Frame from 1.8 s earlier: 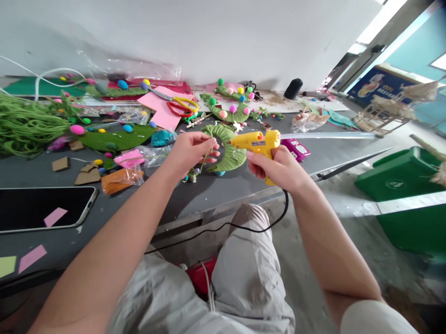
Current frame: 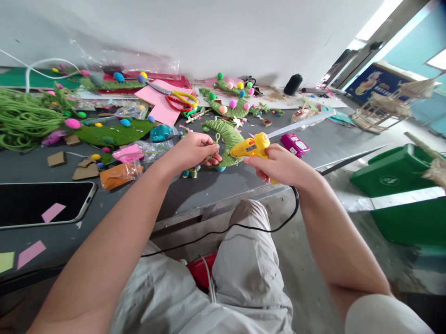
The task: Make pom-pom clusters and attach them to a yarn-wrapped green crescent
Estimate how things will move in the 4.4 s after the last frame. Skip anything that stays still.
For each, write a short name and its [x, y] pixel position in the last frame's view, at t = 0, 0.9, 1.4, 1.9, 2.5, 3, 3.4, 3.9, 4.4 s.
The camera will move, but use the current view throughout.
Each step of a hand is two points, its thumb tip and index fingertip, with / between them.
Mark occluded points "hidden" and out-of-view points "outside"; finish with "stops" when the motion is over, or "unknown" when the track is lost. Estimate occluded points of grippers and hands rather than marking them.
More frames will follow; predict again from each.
yellow hot glue gun: [254, 148] [285, 132] [275, 125] stops
short green yarn strand: [217, 144] [217, 144] [225, 148] [227, 149] [226, 147] [225, 144] [226, 148] stops
left hand: [222, 148]/[218, 155] [222, 149]/[218, 154] [229, 153]/[224, 163] [230, 155]/[225, 164] [232, 153]/[225, 162] [227, 149]/[224, 158] [226, 152]/[221, 161] [222, 157]/[223, 162] [223, 157]/[226, 162]
right hand: [242, 159]/[262, 178] [268, 143]/[279, 155] [265, 127]/[271, 137] [279, 134]/[281, 135] [229, 143]/[228, 141] [226, 143]/[231, 144] [228, 143]/[235, 144] [229, 145]/[232, 147] [230, 147]/[232, 148]

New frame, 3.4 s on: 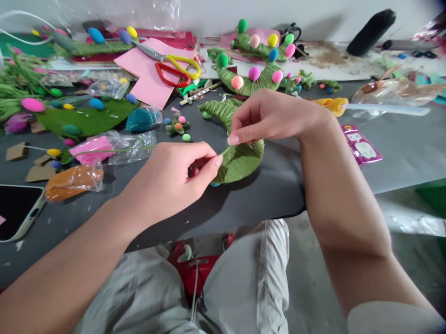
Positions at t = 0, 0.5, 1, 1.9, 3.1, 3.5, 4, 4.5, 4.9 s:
short green yarn strand: [224, 153] [223, 156] [225, 157] [227, 162] [228, 164] stops
left hand: [221, 163]/[214, 173] [213, 170]/[217, 176] [214, 172]/[220, 179] [214, 181]/[217, 185] [207, 195]/[217, 199] [208, 194]/[220, 194] [214, 189]/[223, 190] [219, 184]/[222, 177] [221, 188]/[226, 177]
right hand: [227, 146]/[243, 145] [230, 148]/[237, 150] [234, 150]/[237, 151] [241, 151]/[238, 153] [241, 152]/[240, 154] [243, 151]/[240, 155] [241, 152]/[238, 155] [239, 145]/[234, 148] [228, 155]/[240, 150]

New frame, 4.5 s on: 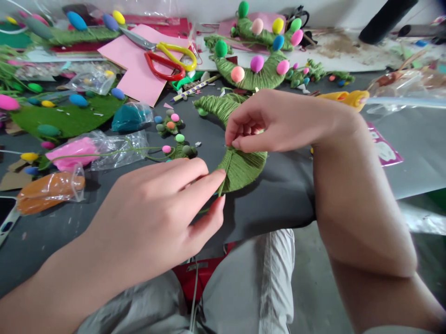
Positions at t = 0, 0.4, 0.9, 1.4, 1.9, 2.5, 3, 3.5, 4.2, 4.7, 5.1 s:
left hand: [216, 196]/[220, 186] [219, 200]/[224, 186] [221, 206]/[228, 191] [221, 206]/[225, 194] [218, 202]/[221, 187] [217, 201]/[224, 186] [219, 202]/[226, 176] [217, 201]/[225, 182] [219, 202]/[228, 182] stops
right hand: [240, 147]/[234, 151] [227, 159]/[241, 153] [224, 161]/[244, 152] [223, 161]/[244, 152] [223, 147]/[240, 149] [227, 146]/[243, 143] [222, 150]/[241, 150] [226, 163]/[247, 152] [224, 125]/[237, 136] [227, 151]/[235, 147] [231, 152]/[237, 147]

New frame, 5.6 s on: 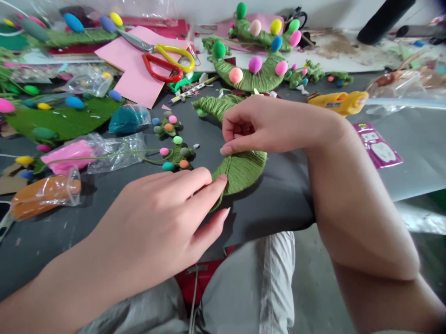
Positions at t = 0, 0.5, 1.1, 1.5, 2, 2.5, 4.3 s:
short green yarn strand: [228, 170] [228, 170] [226, 180] [226, 175] [223, 183] [225, 177] [225, 158]
left hand: [218, 206]/[224, 185] [217, 207]/[223, 185] [217, 209]/[224, 192] [217, 206]/[223, 194] [215, 206]/[217, 201] [215, 206]/[222, 194] unknown
right hand: [225, 151]/[237, 148] [228, 149]/[236, 146] [223, 172]/[254, 151] [216, 160]/[250, 151] [221, 176]/[251, 152] [216, 169]/[250, 151] [218, 127]/[244, 129]

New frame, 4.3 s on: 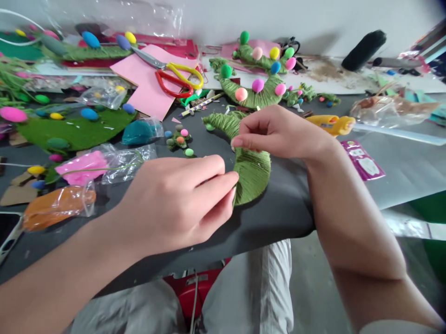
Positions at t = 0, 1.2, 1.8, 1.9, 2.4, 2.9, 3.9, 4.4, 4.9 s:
short green yarn strand: [236, 171] [238, 184] [237, 187] stops
right hand: [231, 143]/[253, 146] [235, 170]/[256, 159] [232, 165]/[254, 160] [232, 165]/[254, 160] [232, 165]/[253, 161] [235, 174]/[260, 160] [231, 175]/[259, 160] [233, 145]/[246, 155] [238, 173]/[245, 160]

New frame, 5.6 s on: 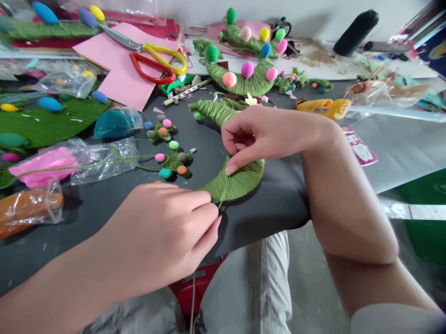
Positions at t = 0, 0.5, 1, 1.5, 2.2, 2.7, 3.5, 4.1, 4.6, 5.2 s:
left hand: [212, 213]/[194, 233] [211, 214]/[195, 232] [213, 213]/[195, 231] [218, 214]/[205, 222] [217, 207]/[229, 185] stops

